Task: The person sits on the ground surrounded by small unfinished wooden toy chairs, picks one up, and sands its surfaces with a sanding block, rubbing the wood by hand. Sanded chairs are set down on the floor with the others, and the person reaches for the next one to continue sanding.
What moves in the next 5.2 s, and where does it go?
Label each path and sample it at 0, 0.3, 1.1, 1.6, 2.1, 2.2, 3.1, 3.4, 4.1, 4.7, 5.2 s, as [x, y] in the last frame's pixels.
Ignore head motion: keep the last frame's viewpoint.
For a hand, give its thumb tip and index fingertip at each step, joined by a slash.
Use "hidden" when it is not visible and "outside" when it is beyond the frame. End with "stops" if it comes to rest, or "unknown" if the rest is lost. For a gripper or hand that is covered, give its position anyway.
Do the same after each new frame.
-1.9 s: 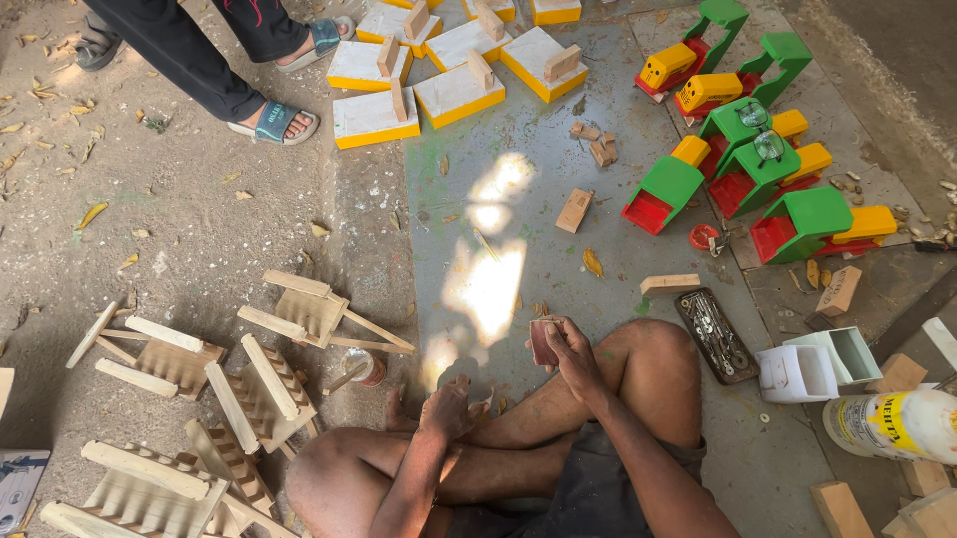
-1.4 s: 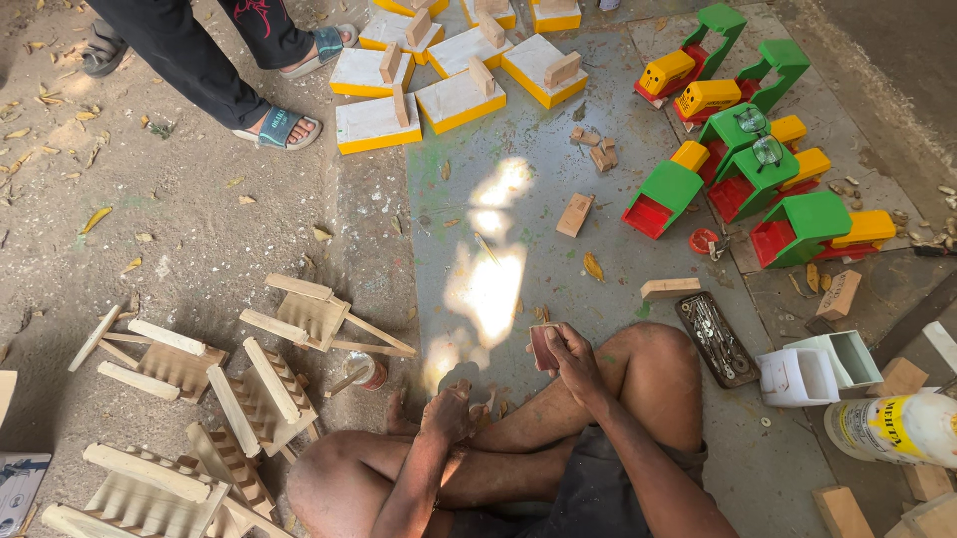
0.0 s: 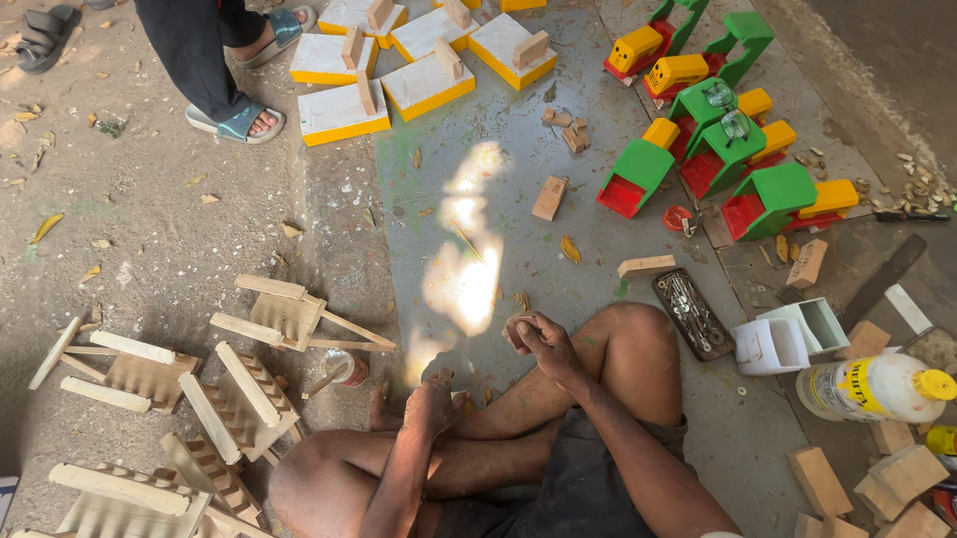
reddish folded sandpaper: [517, 332] [518, 329] [520, 325] [489, 353] [497, 338] [499, 336] [510, 326] [513, 336] [516, 344] stops
left hand: [467, 394]/[445, 375] [464, 393]/[443, 375] [473, 386]/[457, 367] [487, 367]/[494, 358] [494, 344]/[501, 334] [499, 341]/[499, 332] [501, 336]/[499, 332] [506, 343]/[504, 332] [513, 354]/[508, 361] [509, 359]/[510, 348] [459, 337]/[434, 348]
right hand: [523, 326]/[511, 327] [515, 332]/[508, 328] [517, 325]/[510, 325] [498, 354]/[493, 347] [512, 339]/[511, 336] [514, 337]/[510, 331] [522, 326]/[516, 323] [522, 325]/[518, 321] [523, 329]/[515, 329] [522, 330]/[520, 342] [519, 333]/[509, 327]

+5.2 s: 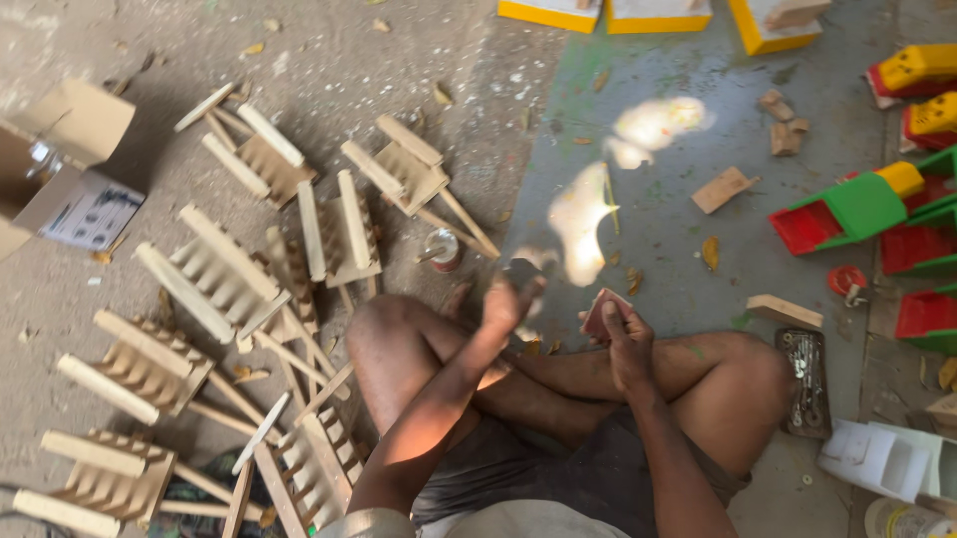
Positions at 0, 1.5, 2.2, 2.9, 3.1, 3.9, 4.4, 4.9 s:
reddish folded sandpaper: [603, 314] [596, 314] [594, 296] [581, 206] [571, 236] [578, 186] [587, 182] [574, 217]
unpainted wooden toy with slatted sides and two long poles: [407, 172] [548, 193] stops
left hand: [543, 276]/[512, 273] [539, 318]/[537, 321] [545, 271]/[494, 243] [542, 280]/[497, 253] stops
right hand: [609, 304]/[599, 294] [600, 305]/[587, 295] [589, 285]/[586, 291] [568, 205]/[573, 215] [560, 231]/[571, 245] [567, 182]/[578, 201] [577, 175]/[580, 185] [560, 214]/[579, 229]

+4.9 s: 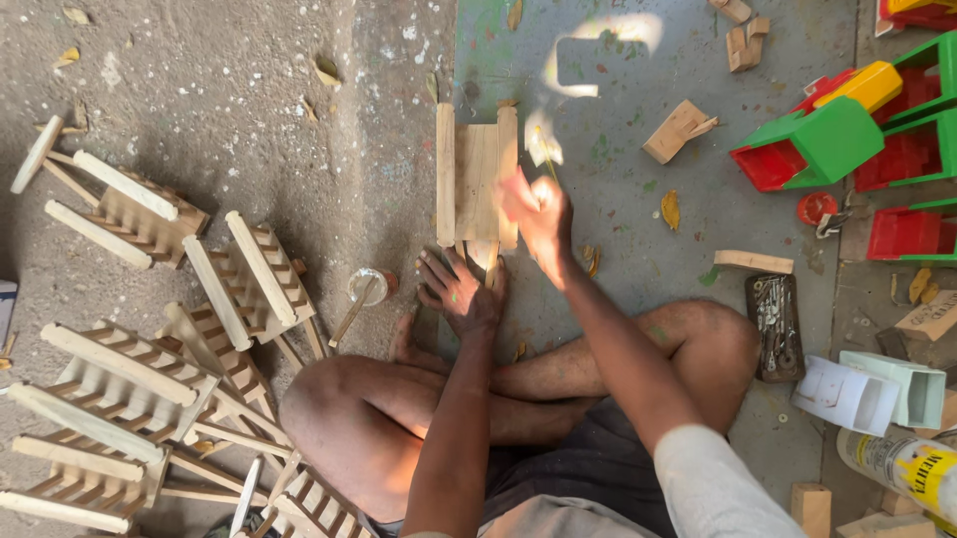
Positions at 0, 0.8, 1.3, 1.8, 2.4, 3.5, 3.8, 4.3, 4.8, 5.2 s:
reddish folded sandpaper: [516, 193] [522, 124] [529, 199] [513, 175] [528, 171] [466, 154] [462, 137] [464, 150] [463, 221] [454, 204]
right hand: [500, 192]/[524, 205] [507, 126]/[529, 140] [514, 199]/[530, 217] [501, 175]/[515, 183] [520, 165]/[533, 177] [455, 155]/[481, 169] [452, 140]/[478, 151] [457, 152]/[461, 155] [450, 214]/[483, 227] [439, 195]/[471, 209]

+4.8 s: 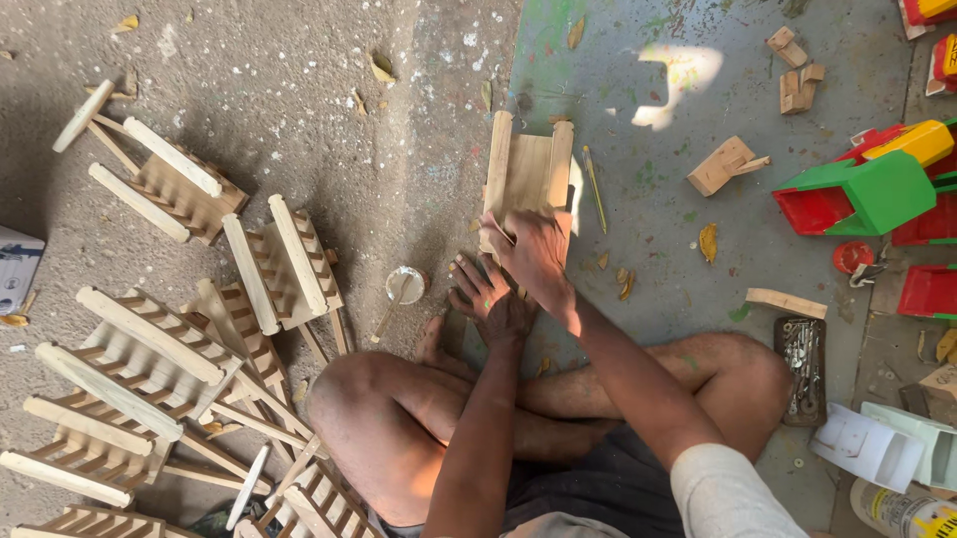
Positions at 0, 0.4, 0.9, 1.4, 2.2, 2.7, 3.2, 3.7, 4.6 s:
reddish folded sandpaper: [498, 230] [491, 212] [485, 235] [483, 241] [485, 229] [492, 196] [506, 146] [508, 131] [507, 132]
left hand: [536, 285]/[482, 255] [537, 279]/[481, 254] [529, 274]/[478, 245] [519, 270]/[478, 246] [535, 277]/[479, 251] stops
right hand: [486, 222]/[517, 238] [477, 201]/[507, 219] [473, 228]/[500, 237] [476, 245]/[495, 245] [475, 233]/[502, 227] [482, 189]/[505, 196] [495, 142]/[520, 167] [498, 132]/[517, 137] [497, 136]/[513, 143]

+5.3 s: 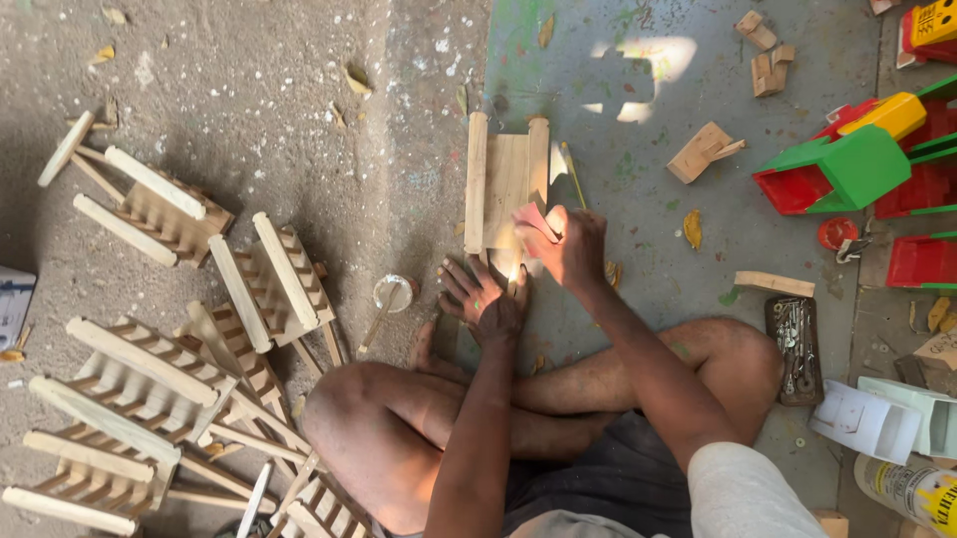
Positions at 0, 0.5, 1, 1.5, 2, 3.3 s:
reddish folded sandpaper: [534, 223] [542, 172] [539, 117] [548, 173] [540, 246] [556, 272]
left hand: [522, 272]/[469, 258] [521, 272]/[465, 255] [521, 272]/[465, 254] [519, 272]/[462, 254] [517, 272]/[461, 254] [512, 284]/[496, 273]
right hand: [519, 230]/[555, 241] [530, 173]/[556, 179] [522, 124]/[556, 140] [543, 168]/[567, 189] [528, 242]/[555, 262] [548, 271]/[558, 278]

